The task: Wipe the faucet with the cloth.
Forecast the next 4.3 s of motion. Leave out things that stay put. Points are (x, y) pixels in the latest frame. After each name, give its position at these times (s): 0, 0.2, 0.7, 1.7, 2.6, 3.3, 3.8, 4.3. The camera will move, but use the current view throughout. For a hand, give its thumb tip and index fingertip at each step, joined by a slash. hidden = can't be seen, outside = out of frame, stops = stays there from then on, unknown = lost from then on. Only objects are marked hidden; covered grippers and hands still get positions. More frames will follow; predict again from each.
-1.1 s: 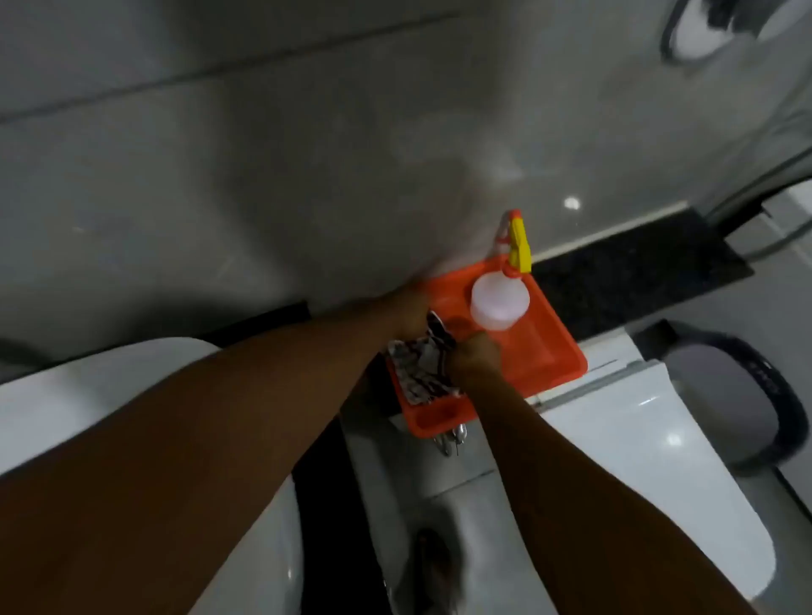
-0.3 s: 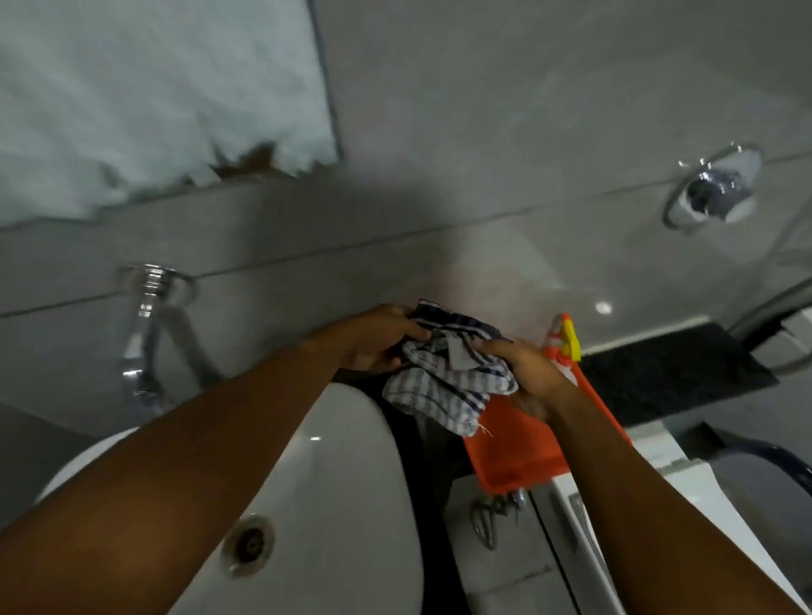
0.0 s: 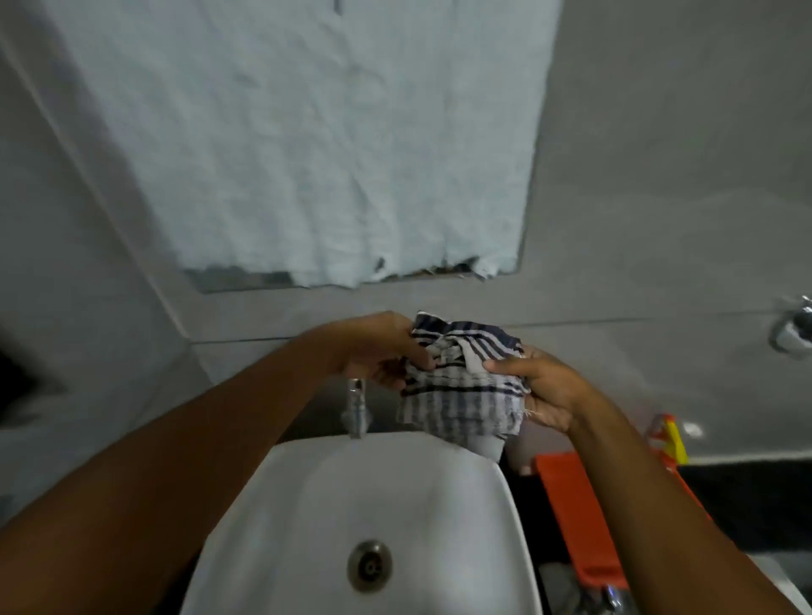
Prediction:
striped checkered cloth: (463, 380) (380, 348) (360, 369) (375, 346) (367, 411) (368, 377) (365, 348) (345, 425)
left hand: (431, 369)/(432, 362) (343, 339)/(350, 322) (328, 347)/(320, 345) (378, 340)/(386, 349) (367, 417)/(358, 403) (380, 406)/(373, 409) (384, 349)/(388, 357) (354, 431)/(367, 429)
right hand: (483, 374)/(462, 358) (412, 347)/(397, 321) (381, 338)/(375, 337) (433, 338)/(437, 294) (430, 340)/(436, 294) (429, 339)/(438, 294) (431, 342)/(436, 297) (332, 409)/(340, 400)

